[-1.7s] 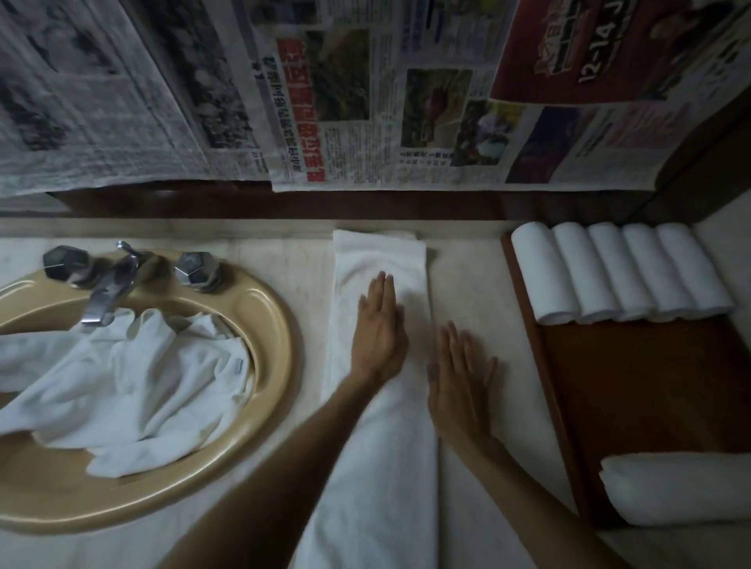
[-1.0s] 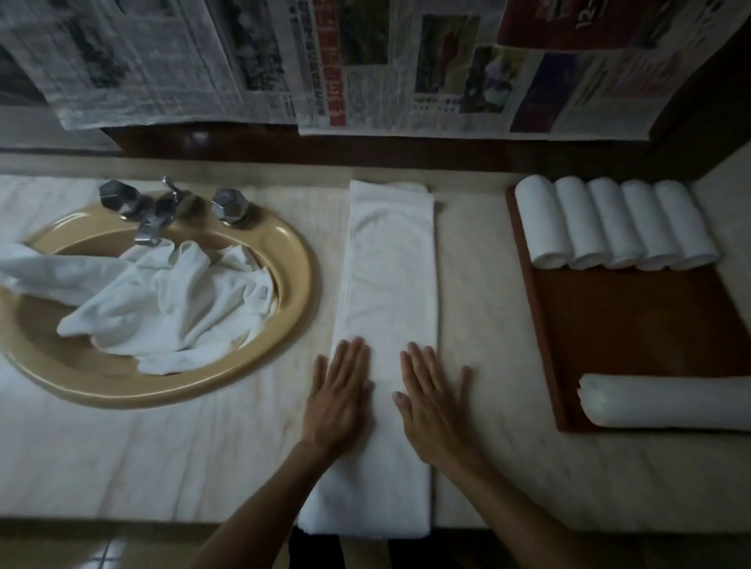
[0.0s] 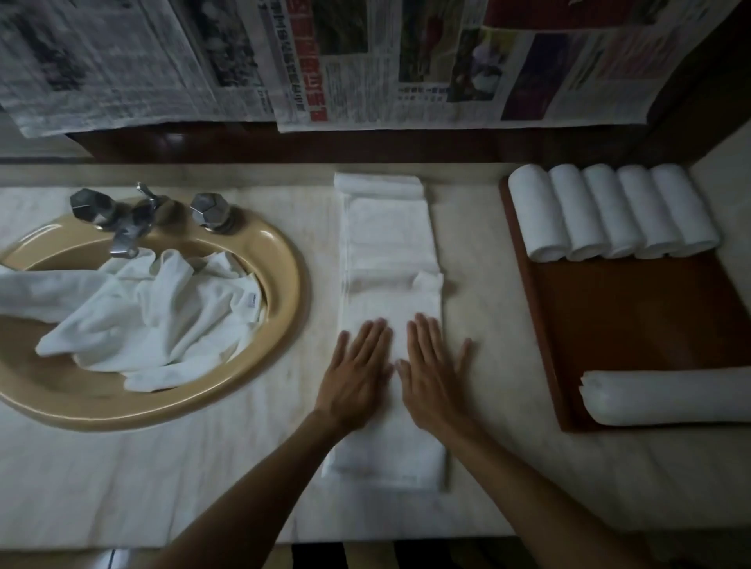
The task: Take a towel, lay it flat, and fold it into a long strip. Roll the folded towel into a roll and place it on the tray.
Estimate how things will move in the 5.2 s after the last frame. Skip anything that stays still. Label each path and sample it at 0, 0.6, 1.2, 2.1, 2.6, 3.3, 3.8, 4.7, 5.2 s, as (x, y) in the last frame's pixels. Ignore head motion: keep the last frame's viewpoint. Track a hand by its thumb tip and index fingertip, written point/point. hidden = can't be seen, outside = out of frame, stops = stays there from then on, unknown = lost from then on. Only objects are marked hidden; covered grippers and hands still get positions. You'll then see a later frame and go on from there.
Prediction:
white hand towel: (390, 323) (392, 327) (389, 328) (393, 332) (392, 341) (388, 351) stops
left hand: (386, 359)/(382, 323) (365, 422)/(353, 379) (413, 361)/(403, 324) (387, 502)/(380, 492) (354, 502)/(353, 488) (331, 479)/(336, 475) (346, 500)/(360, 491) (335, 502)/(352, 487) (346, 480)/(340, 487)
right hand: (404, 358)/(416, 324) (417, 404)/(433, 365) (427, 424)/(439, 382) (419, 479)/(419, 453) (449, 491)/(444, 488) (452, 478)/(449, 485) (436, 489)/(428, 503) (441, 496)/(431, 494) (428, 478)/(423, 464)

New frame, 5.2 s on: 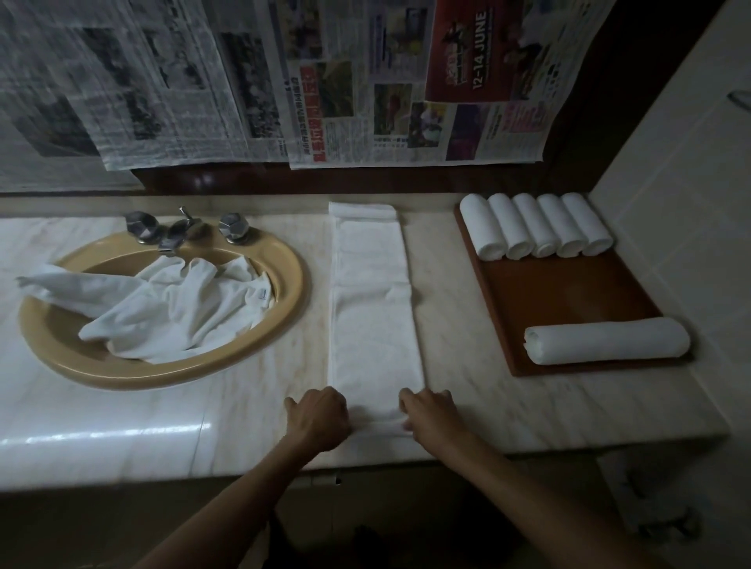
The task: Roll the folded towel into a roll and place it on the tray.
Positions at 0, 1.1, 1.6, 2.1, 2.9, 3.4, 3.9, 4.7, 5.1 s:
left hand: (343, 415)/(337, 421) (344, 449)/(357, 440) (344, 400)/(351, 408) (376, 450)/(380, 433) (369, 455)/(382, 430) (377, 439)/(383, 419) (372, 444)/(376, 423) (374, 463)/(377, 426) (377, 429)/(383, 411)
right hand: (409, 413)/(404, 403) (415, 432)/(393, 420) (388, 425)/(384, 418) (392, 456)/(386, 437) (399, 429)/(383, 419) (401, 436)/(390, 415) (400, 433)/(387, 412) (403, 436)/(388, 417) (402, 432)/(395, 406)

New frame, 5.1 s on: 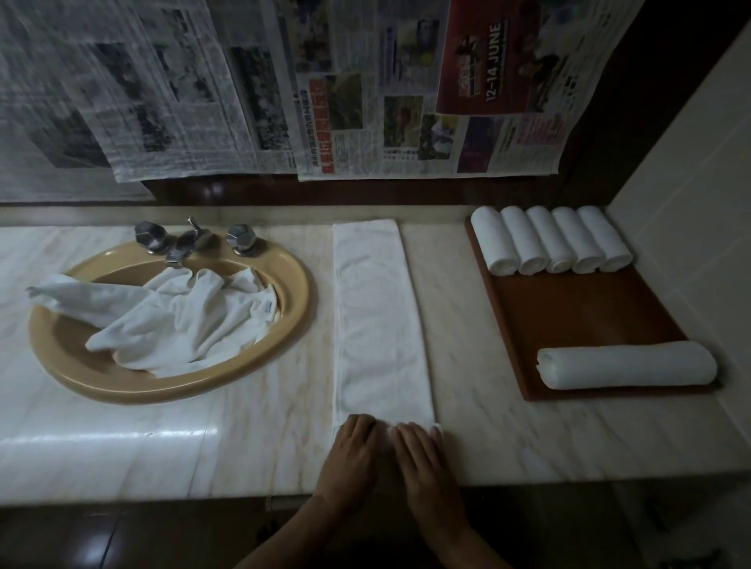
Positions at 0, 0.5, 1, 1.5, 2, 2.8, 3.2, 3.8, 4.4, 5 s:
white hand towel: (380, 328) (378, 338) (378, 330) (374, 339) (374, 335) (372, 336) (370, 358) (371, 344) (371, 369) (367, 373)
left hand: (381, 453)/(387, 435) (379, 481)/(380, 446) (377, 442)/(385, 425) (375, 467)/(380, 437) (366, 473)/(376, 427) (366, 442)/(379, 408) (372, 471)/(370, 435) (353, 452)/(371, 406) (373, 455)/(376, 428) (367, 458)/(357, 420)
right hand: (406, 457)/(399, 429) (409, 458)/(394, 434) (401, 441)/(395, 417) (408, 457)/(396, 422) (394, 433)/(392, 413) (396, 420)/(389, 393) (395, 453)/(382, 426) (384, 419)/(383, 383) (391, 461)/(386, 427) (383, 441)/(378, 417)

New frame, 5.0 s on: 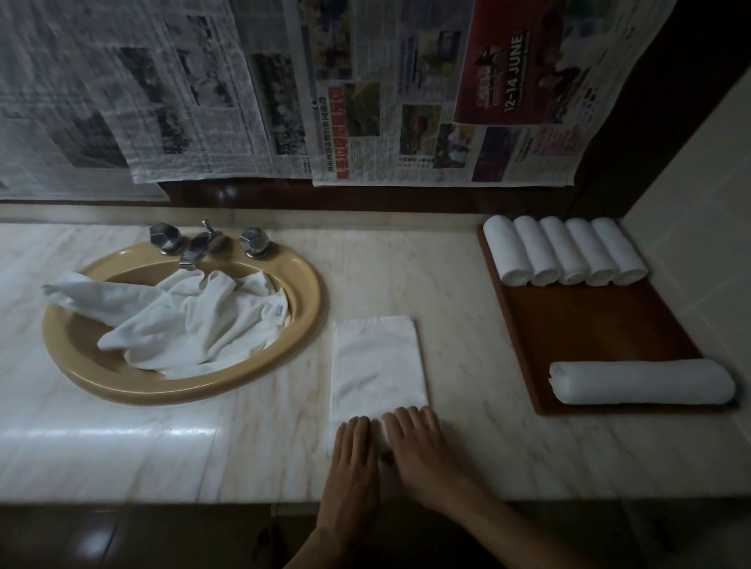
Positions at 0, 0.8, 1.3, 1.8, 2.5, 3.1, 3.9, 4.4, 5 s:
white hand towel: (378, 381) (374, 379) (373, 406) (369, 387) (371, 372) (367, 362) (466, 340) (560, 297) (551, 305)
left hand: (377, 468)/(367, 429) (361, 463)/(366, 414) (373, 483)/(368, 440) (360, 476)/(361, 413) (376, 416)/(359, 361) (374, 389)/(364, 346) (441, 350)/(459, 325) (469, 352)/(456, 312) (466, 356)/(451, 334)
right hand: (393, 452)/(388, 426) (385, 441)/(390, 406) (395, 453)/(390, 424) (377, 453)/(383, 401) (383, 443)/(387, 391) (375, 387)/(380, 342) (448, 351)/(470, 323) (546, 307)/(563, 309) (541, 305)/(560, 316)

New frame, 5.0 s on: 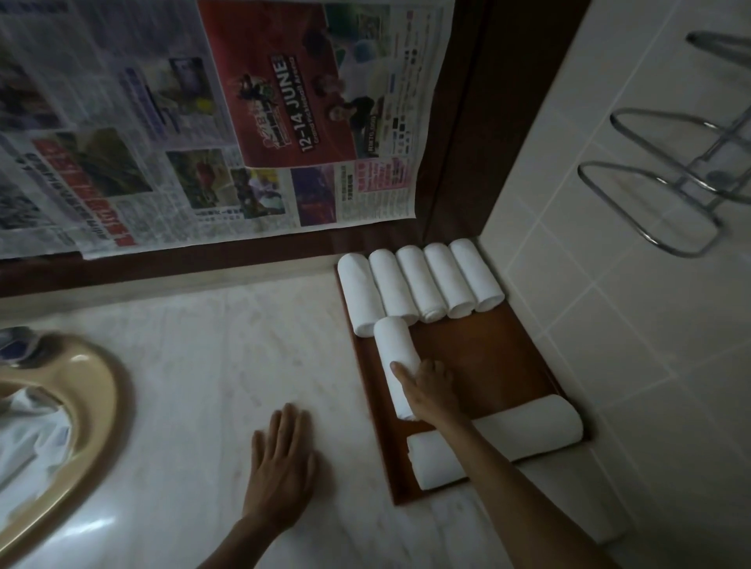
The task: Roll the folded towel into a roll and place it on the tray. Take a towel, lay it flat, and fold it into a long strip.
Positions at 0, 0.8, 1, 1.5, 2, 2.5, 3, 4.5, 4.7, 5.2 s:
white hand towel with a label: (26, 446) (26, 446) (26, 446) (26, 446) (26, 446) (26, 446) (26, 446) (30, 463) (92, 484) (170, 480)
left hand: (312, 449)/(300, 416) (309, 456)/(301, 423) (306, 453)/(300, 432) (310, 455)/(300, 425) (310, 453)/(300, 422) (304, 475)/(302, 443) (239, 435)/(243, 419) outside (173, 516)/(156, 543) (183, 516)/(180, 460)
right hand: (393, 365)/(422, 365) (399, 362)/(419, 336) (385, 363)/(418, 336) (386, 365)/(418, 335) (385, 365)/(420, 333) (377, 370)/(412, 342) (269, 412)/(270, 401) (93, 446)/(88, 451) (206, 406)/(205, 418) (251, 527)/(278, 457)

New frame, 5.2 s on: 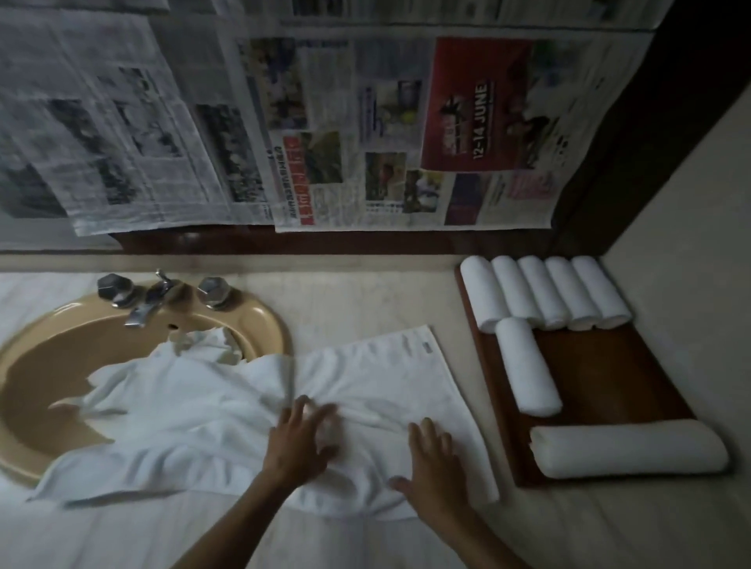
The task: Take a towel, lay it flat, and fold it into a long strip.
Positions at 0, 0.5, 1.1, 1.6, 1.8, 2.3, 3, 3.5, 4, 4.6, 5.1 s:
white hand towel with a label: (282, 432) (312, 459) (373, 430) (384, 421) (382, 423) (387, 431) (385, 437) (384, 412) (385, 384) (386, 370) (387, 376)
left hand: (336, 448)/(331, 404) (359, 447)/(358, 412) (332, 415)/(330, 373) (359, 445)/(341, 401) (357, 441)/(336, 398) (359, 455)/(349, 433) (326, 463)/(310, 436) (370, 379)/(365, 359) (366, 332)/(364, 314) (344, 296)/(335, 277) (342, 296)/(331, 277)
right hand: (390, 472)/(411, 420) (406, 427)/(417, 406) (412, 438)/(419, 387) (405, 451)/(433, 394) (403, 448)/(434, 410) (405, 473)/(433, 420) (441, 470)/(458, 441) (396, 386)/(397, 366) (396, 322)/(396, 313) (424, 290)/(431, 276) (437, 281)/(443, 274)

